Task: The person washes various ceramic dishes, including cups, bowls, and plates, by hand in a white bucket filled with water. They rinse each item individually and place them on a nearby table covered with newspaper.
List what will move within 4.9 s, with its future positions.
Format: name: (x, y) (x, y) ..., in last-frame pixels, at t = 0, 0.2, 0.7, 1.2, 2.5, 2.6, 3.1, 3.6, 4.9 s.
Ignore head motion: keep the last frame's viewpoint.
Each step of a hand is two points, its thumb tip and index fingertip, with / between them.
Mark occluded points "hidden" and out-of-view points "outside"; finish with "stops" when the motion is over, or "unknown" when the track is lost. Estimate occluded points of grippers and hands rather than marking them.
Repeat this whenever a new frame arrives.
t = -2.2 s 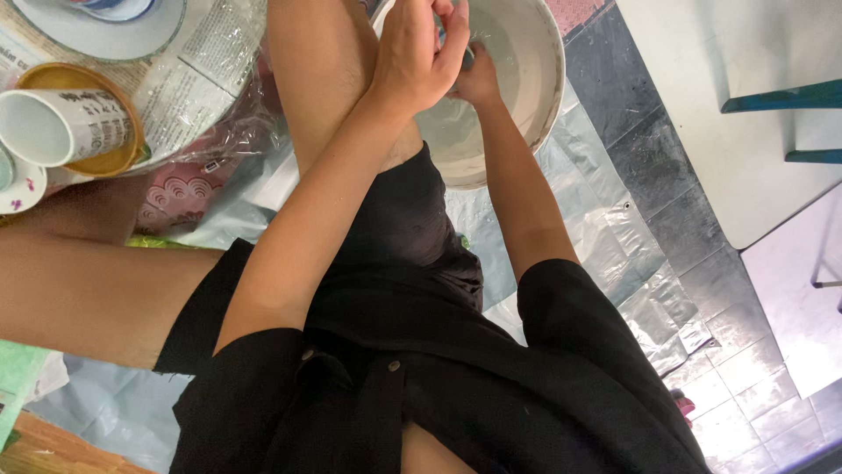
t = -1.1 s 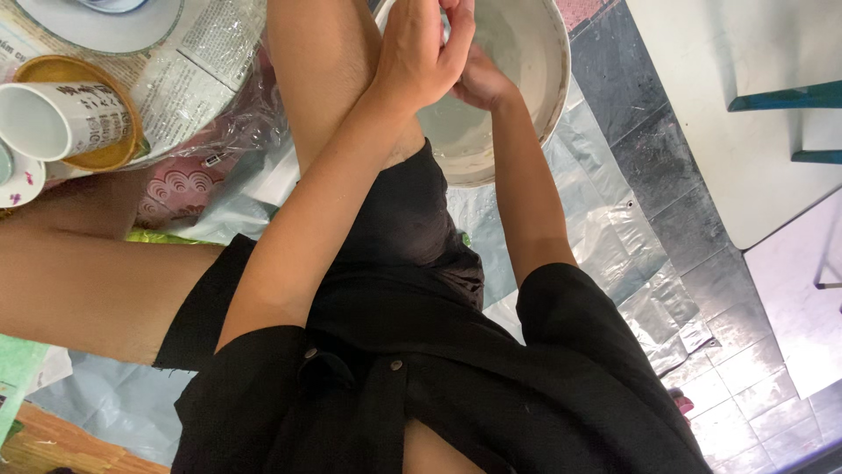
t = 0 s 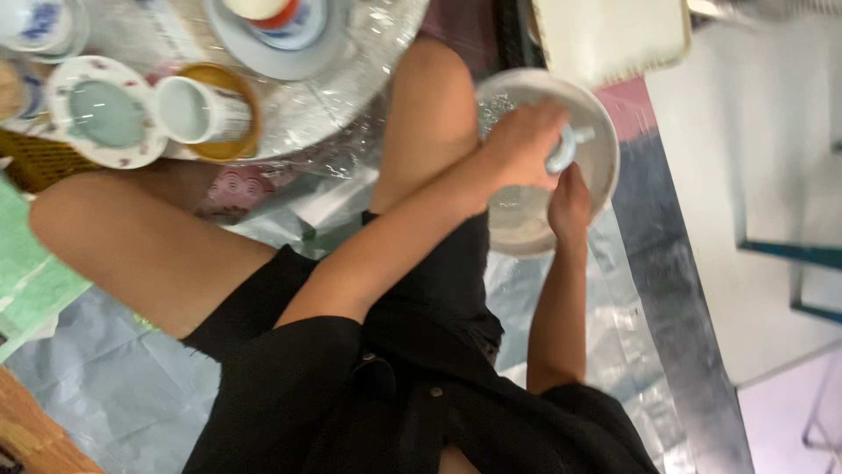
blue mug with pale blue inside: (562, 147) (568, 138) (560, 158) (571, 156) (92, 157) (95, 161) (91, 147) (97, 172) (169, 42)
white cup with blue floral pattern: hidden hidden hidden (140, 19) (140, 19) (146, 7) outside outside (153, 31)
left hand: (554, 179)/(564, 119) (563, 173)/(557, 112) (554, 186)/(560, 130) (571, 182)/(569, 123) (54, 196)/(62, 141) (55, 195)/(54, 147) (55, 183)/(58, 133) (64, 180)/(67, 134) (7, 165)/(1, 143)
right hand: (564, 172)/(567, 156) (561, 176)/(561, 163) (567, 186)/(577, 165) (556, 187)/(579, 161) (214, 45)/outside (211, 33)/outside outside outside (184, 57)/(175, 15)

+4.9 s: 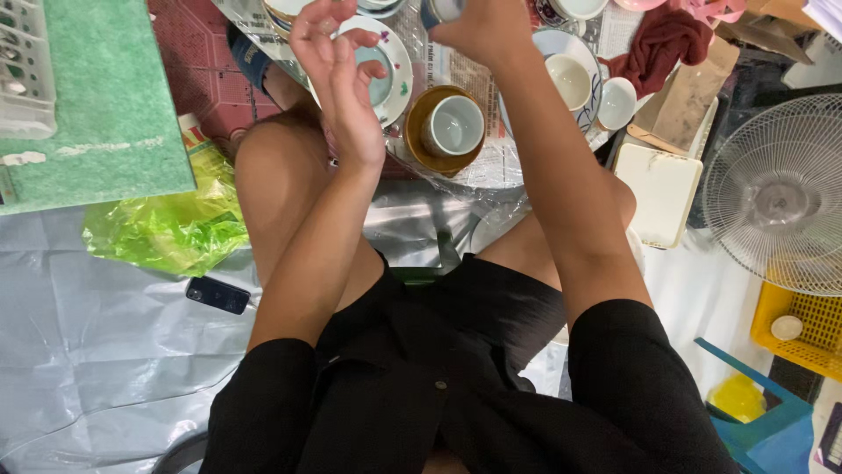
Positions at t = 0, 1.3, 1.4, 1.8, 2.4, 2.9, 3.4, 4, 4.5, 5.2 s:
small red cup with cream inside: (567, 83) (568, 73) (567, 74) (640, 127) (592, 271) (566, 244) (534, 240) hidden hidden (565, 229)
left hand: (342, 45)/(325, 11) (375, 43)/outside (376, 38)/outside (385, 58)/(351, 2) (696, 245)/(718, 205) (655, 284)/(691, 276) (659, 282)/(696, 271) (659, 270)/(704, 262) (660, 272)/(705, 263) (661, 269)/(700, 256)
right hand: (435, 35)/(458, 4) (548, 110)/(566, 89) (552, 107)/(570, 91) (622, 163)/(637, 162) (587, 276)/(612, 266) (561, 241)/(567, 235) (536, 237)/(538, 241) (523, 232)/(531, 225) (544, 227)/(545, 217) (570, 230)/(558, 217)

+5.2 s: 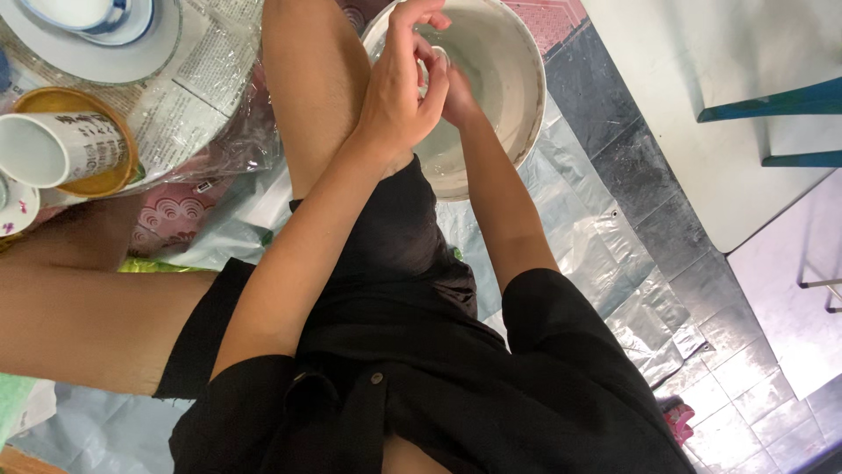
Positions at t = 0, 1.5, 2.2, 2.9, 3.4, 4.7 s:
small red cup with cream inside: (435, 61) (434, 65) (434, 56) (444, 75) (453, 90) (474, 93)
left hand: (439, 63)/(433, 7) (437, 80)/(431, 18) (436, 77)/(430, 18) (441, 79)/(451, 42) (452, 126)/(466, 54) (449, 141)/(467, 71)
right hand: (438, 58)/(418, 57) (436, 73)/(443, 72) (428, 68)/(414, 67) (413, 93)/(427, 78) (450, 80)/(449, 82) (452, 137)/(448, 126)

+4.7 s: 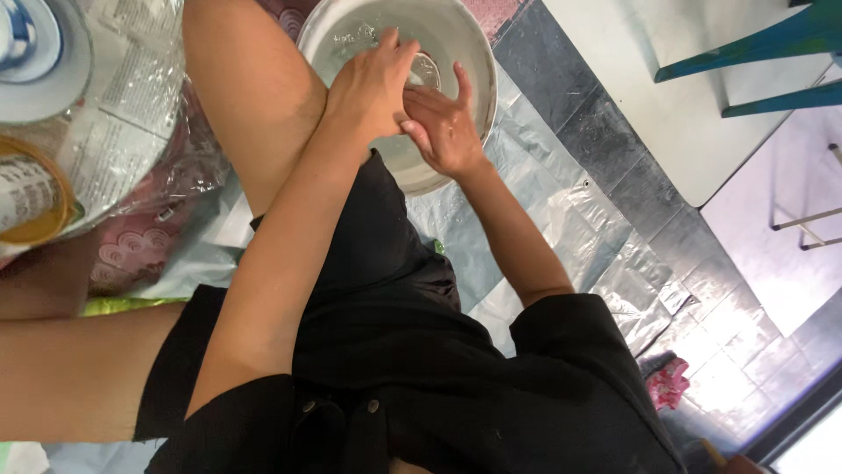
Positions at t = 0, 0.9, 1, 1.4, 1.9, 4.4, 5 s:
small red cup with cream inside: (421, 72) hidden hidden hidden hidden hidden outside
blue and white checkered bowl: (11, 29) (11, 29) (11, 29) (11, 29) (11, 29) (11, 29) (29, 73)
left hand: (404, 126)/(410, 50) (392, 98)/(408, 56) (401, 79)/(412, 53) (407, 78)/(419, 54) (425, 92)/(430, 72) unknown
right hand: (403, 120)/(400, 110) (465, 112)/(447, 100) (458, 111)/(446, 98) (460, 95)/(458, 68) (455, 92)/(452, 71) (23, 195)/outside outside

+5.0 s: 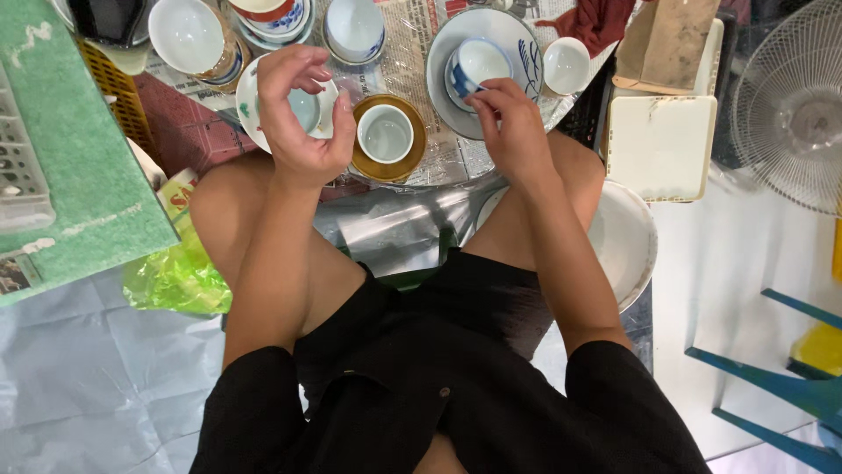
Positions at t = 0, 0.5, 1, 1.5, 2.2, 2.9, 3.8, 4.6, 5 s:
blue and white checkered bowl: (479, 68) (637, 175) (659, 241) (557, 255) (622, 222) (660, 259) (650, 245) (645, 248) (652, 244)
left hand: (341, 92)/(305, 54) (369, 91)/(344, 62) (619, 185)/(652, 179) (692, 248)/(732, 238) (651, 220)/(699, 209) (610, 270)/(673, 237) (613, 261)/(655, 224) (617, 261)/(656, 225) (648, 261)/(670, 219)
right hand: (474, 106)/(468, 98) (605, 204)/(643, 204) (628, 258)/(648, 258) (561, 241)/(556, 231) (598, 236)/(599, 233) (640, 278)/(646, 270) (639, 266)/(634, 252) (639, 263)/(628, 261) (671, 251)/(647, 235)

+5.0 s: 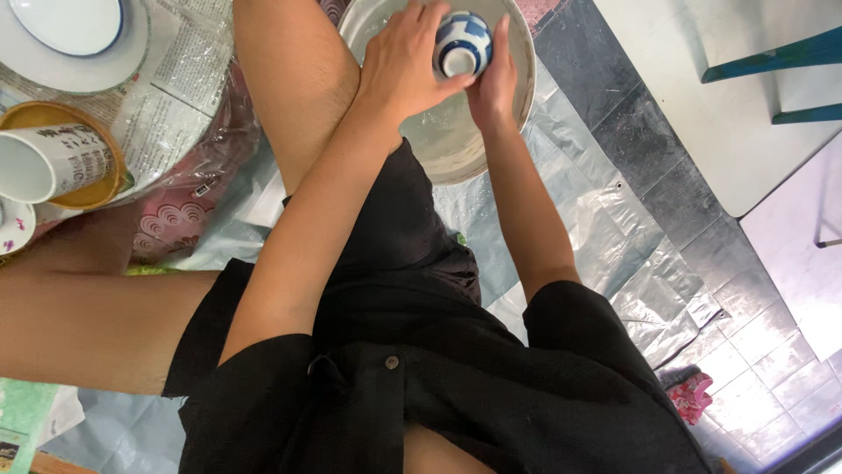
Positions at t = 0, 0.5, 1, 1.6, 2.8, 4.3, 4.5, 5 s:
blue and white checkered bowl: (460, 47) (429, 48) (429, 48) (429, 47) hidden hidden (427, 99) hidden
left hand: (461, 76)/(437, 10) (444, 23)/outside (443, 26)/outside (444, 26)/outside (444, 32)/outside (444, 29)/outside stops
right hand: (501, 29)/(469, 31) (423, 52)/(424, 54) (419, 70)/(427, 62) (416, 66)/(419, 60) (407, 67)/(409, 60) (406, 72)/(407, 60) (409, 65)/(407, 58) (405, 70)/(402, 58)

